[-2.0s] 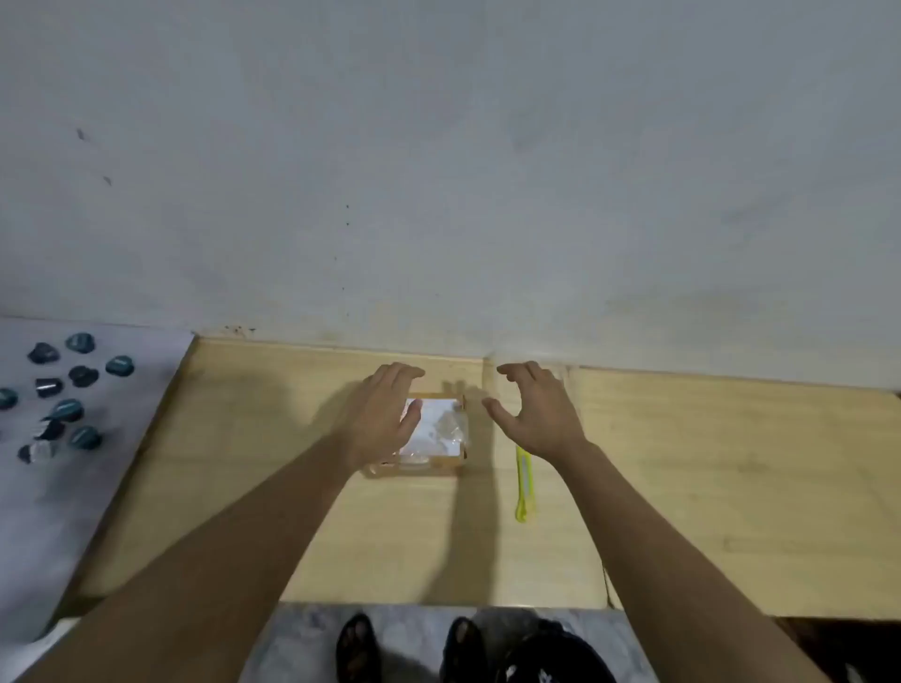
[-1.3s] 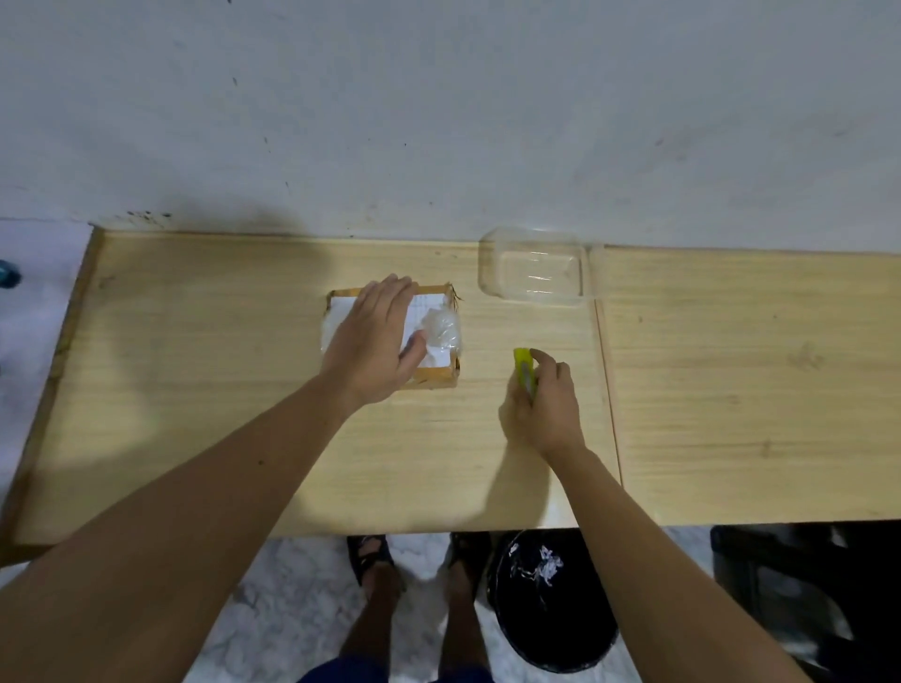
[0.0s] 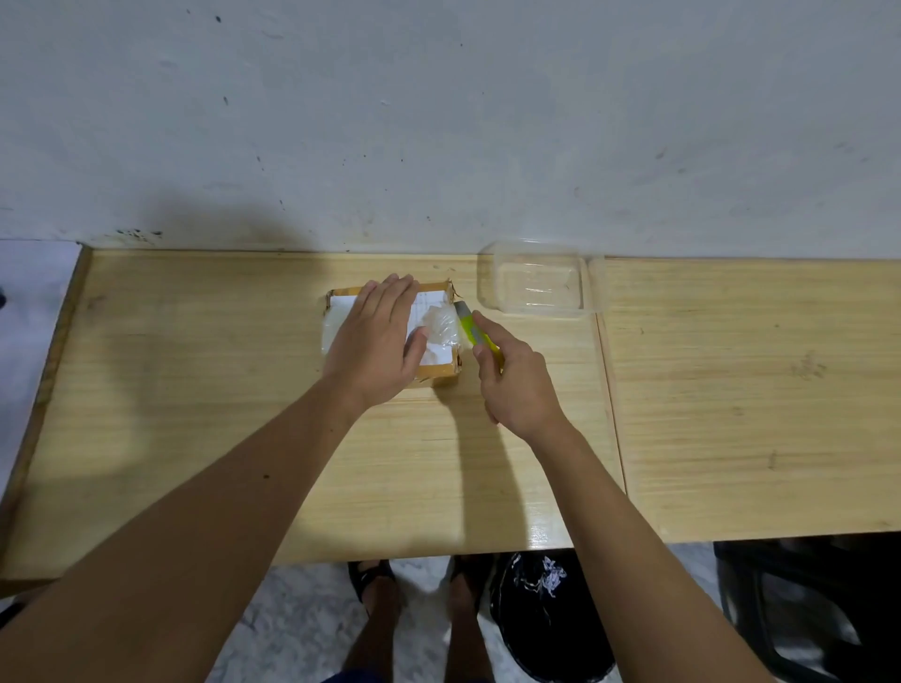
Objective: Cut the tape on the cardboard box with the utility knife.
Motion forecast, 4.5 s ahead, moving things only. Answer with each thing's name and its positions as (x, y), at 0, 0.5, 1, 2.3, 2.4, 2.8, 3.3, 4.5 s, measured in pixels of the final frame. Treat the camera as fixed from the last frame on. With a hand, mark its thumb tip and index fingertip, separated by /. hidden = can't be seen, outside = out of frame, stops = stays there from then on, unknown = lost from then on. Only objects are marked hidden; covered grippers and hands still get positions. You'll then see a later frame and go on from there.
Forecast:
cardboard box with white label: (393, 332) (393, 333) (394, 333) (433, 376) (432, 376) (435, 376) (434, 376) (451, 373)
yellow-green utility knife: (481, 339) (486, 364) (491, 380) (519, 397) (516, 397) (509, 402) (498, 382) (544, 413)
left hand: (419, 327)/(409, 285) (418, 325)/(408, 284) (420, 324)/(409, 286) (440, 328)/(405, 311) (438, 331)/(406, 310) (452, 340)/(448, 297) (451, 332)/(452, 301) (454, 324)/(440, 297)
right hand: (484, 343)/(471, 307) (492, 366)/(471, 329) (500, 388)/(486, 350) (520, 401)/(519, 364) (517, 401)/(515, 365) (513, 406)/(507, 369) (504, 389)/(492, 355) (550, 420)/(542, 383)

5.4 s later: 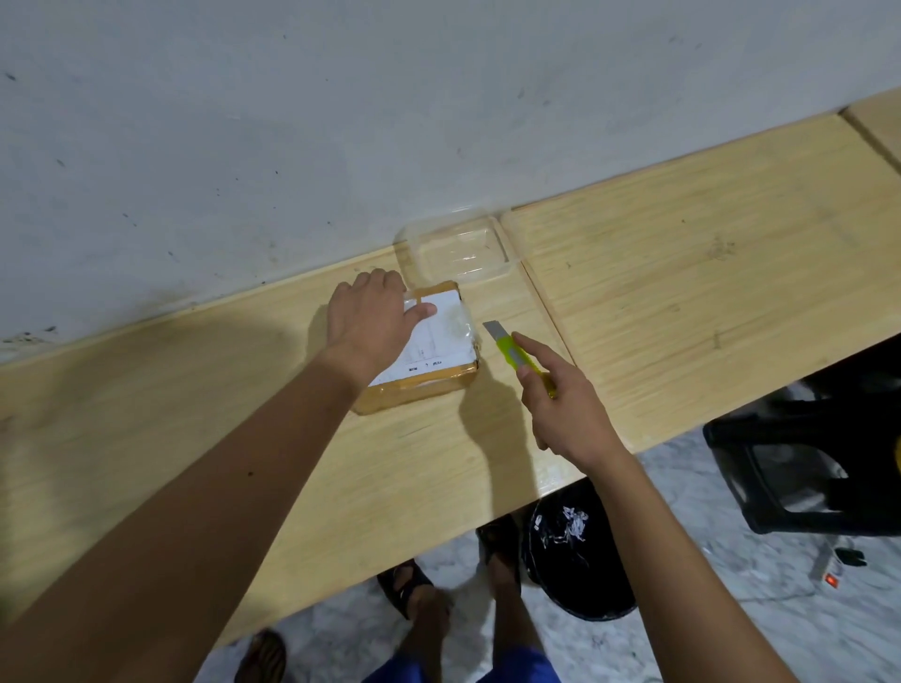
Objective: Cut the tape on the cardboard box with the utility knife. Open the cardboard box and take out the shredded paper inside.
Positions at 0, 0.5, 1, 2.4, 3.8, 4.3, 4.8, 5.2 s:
yellow-green utility knife: (524, 363) (512, 344) (499, 327) (533, 339) (575, 303) (582, 295) (576, 299) (576, 299)
left hand: (426, 299)/(390, 291) (444, 313)/(431, 285) (428, 300)/(428, 284) (430, 301)/(428, 288) (432, 305)/(429, 286) (432, 306)/(429, 288) (436, 298)/(426, 270) (399, 346)/(336, 336)
right hand: (525, 362)/(513, 330) (515, 346)/(504, 317) (497, 327)/(487, 300) (542, 333)/(527, 330) (565, 308)/(575, 293) (577, 300)/(586, 294) (521, 293)/(535, 275) (424, 306)/(424, 279)

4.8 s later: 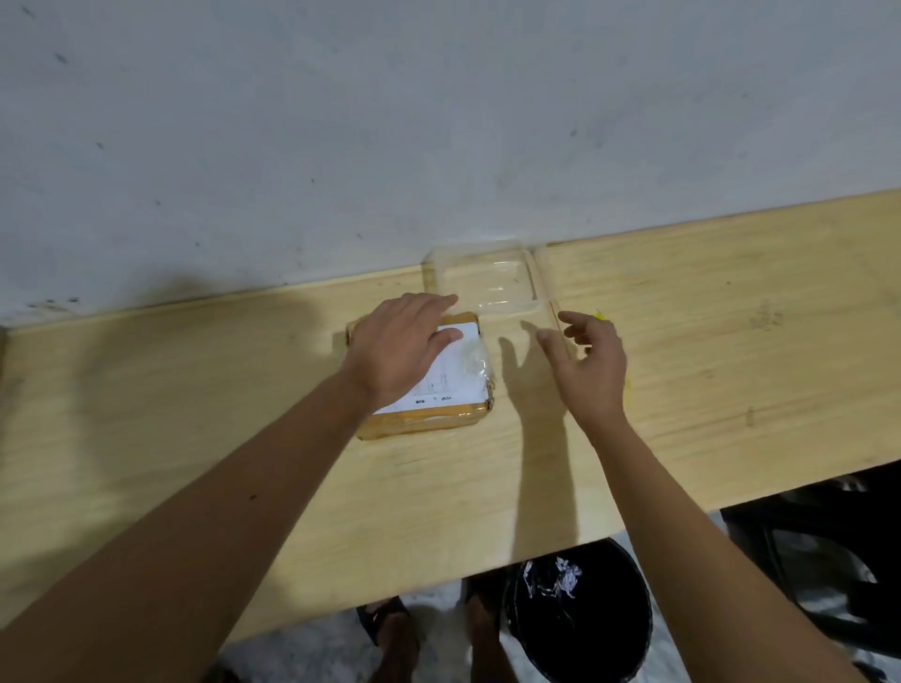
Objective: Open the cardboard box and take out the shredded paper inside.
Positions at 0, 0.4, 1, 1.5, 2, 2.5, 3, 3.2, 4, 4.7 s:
cardboard box with white label: (421, 376) (418, 372) (368, 365) (319, 370) (310, 373) (345, 350) (345, 348) (342, 346) (352, 364) (357, 365)
left hand: (451, 329)/(446, 298) (405, 373)/(344, 352) (357, 334)/(295, 311) (307, 333)/(267, 309) (318, 425)/(262, 383) (286, 373)/(263, 340) (337, 427)/(274, 349) (333, 422)/(273, 350) (333, 445)/(284, 361) (331, 445)/(282, 363)
right hand: (543, 335)/(560, 319) (438, 336)/(443, 307) (414, 404)/(428, 374) (341, 432)/(374, 398) (332, 343)/(322, 292) (394, 378)/(405, 320) (391, 377)/(403, 321) (386, 371)/(398, 321) (384, 250)/(387, 232) (379, 253)/(389, 219)

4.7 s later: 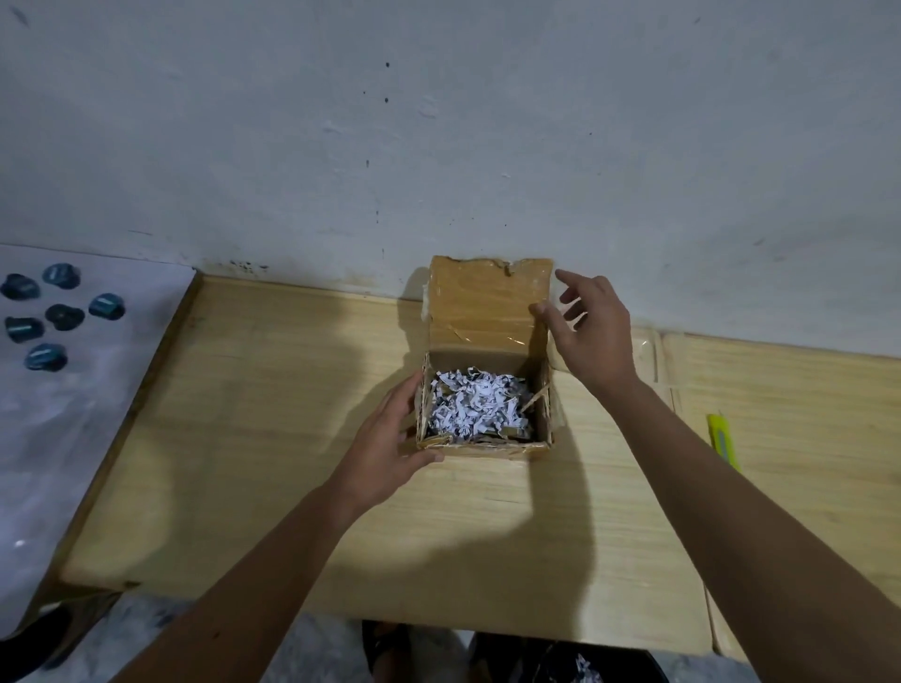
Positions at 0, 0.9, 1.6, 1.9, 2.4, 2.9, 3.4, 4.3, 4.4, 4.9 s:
cardboard box with white label: (486, 394) (485, 395) (486, 394) (487, 389) (488, 383) (486, 376) stops
bunch of white shredded paper: (479, 404) (465, 406) (464, 401) (471, 380) (492, 371) (604, 403) (574, 425) (585, 450) (585, 450) (589, 440)
brown card pack with green contents: hidden hidden hidden (464, 352) (476, 343) (592, 386) hidden hidden hidden hidden
left hand: (441, 460)/(424, 372) (446, 446)/(422, 370) (447, 446)/(424, 371) (442, 440)/(425, 372) (442, 432)/(432, 360) (443, 420)/(434, 346) (444, 417)/(427, 350) stops
right hand: (543, 302)/(559, 274) (479, 434)/(477, 378) (482, 433)/(483, 377) (495, 412)/(503, 357) (513, 407)/(525, 354) (615, 446)/(637, 410) (573, 477)/(585, 420) (535, 384)/(539, 354) (547, 377)/(548, 359) (601, 437)/(597, 418)

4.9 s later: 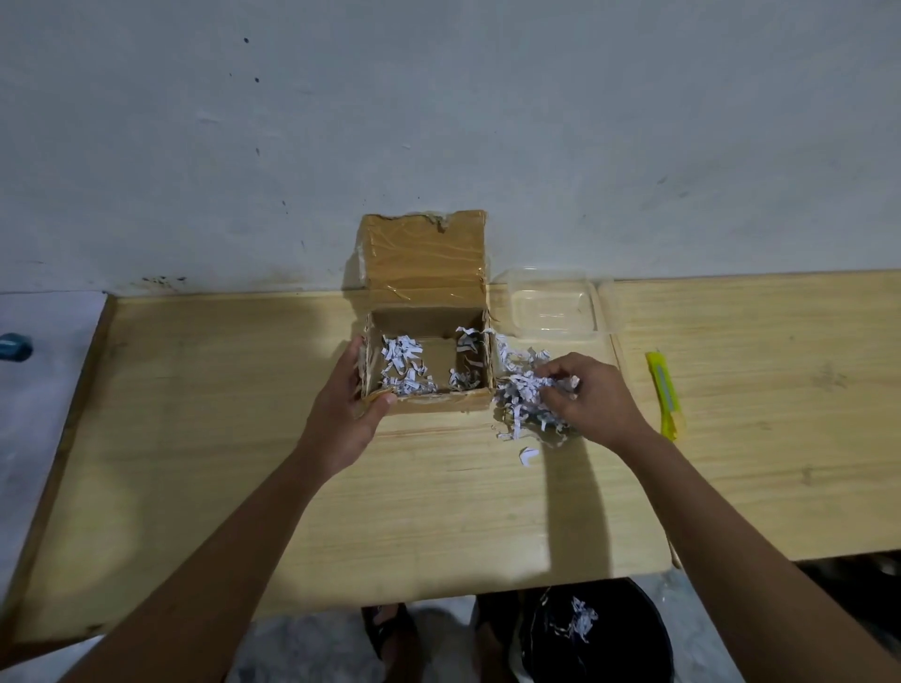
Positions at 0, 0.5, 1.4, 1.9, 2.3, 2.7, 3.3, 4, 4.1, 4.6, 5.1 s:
bunch of white shredded paper: (534, 397) (525, 380) (525, 380) (525, 380) (525, 380) (525, 380) (525, 380) (525, 380) (525, 380) (525, 380) (543, 393)
right hand: (546, 392)/(541, 375) (494, 355)/(491, 330) (399, 394)/(386, 378) (398, 369)/(396, 352) (400, 378)/(404, 357) (398, 372)/(393, 355) (392, 391)/(384, 378) (403, 398)/(388, 390) (400, 396)/(393, 388) (452, 352)/(453, 344) (546, 374)/(546, 356)

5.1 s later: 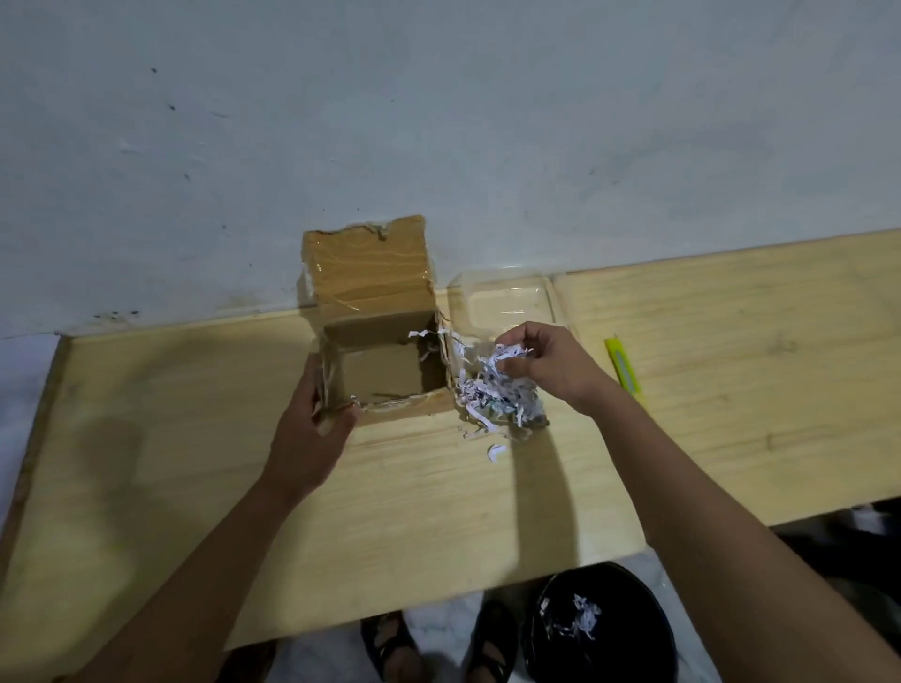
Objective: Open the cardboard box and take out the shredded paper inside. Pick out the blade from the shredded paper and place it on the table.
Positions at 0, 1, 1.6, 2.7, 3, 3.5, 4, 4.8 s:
bunch of white shredded paper: (498, 387) (494, 398) (503, 388) (517, 389) (529, 385) (519, 394) (521, 375) (529, 376)
left hand: (358, 409)/(327, 353) (356, 409)/(315, 359) (356, 408)/(329, 366) (505, 411)/(478, 339) (526, 445)/(508, 352) (523, 434)/(505, 363) (515, 389)/(506, 353) (516, 382)/(506, 358)
right hand: (503, 369)/(502, 351) (466, 355)/(466, 362) (507, 391)/(503, 379) (542, 393)/(539, 363) (536, 428)/(552, 345) (525, 418)/(522, 372) (524, 395)/(527, 374) (557, 401)/(558, 373)

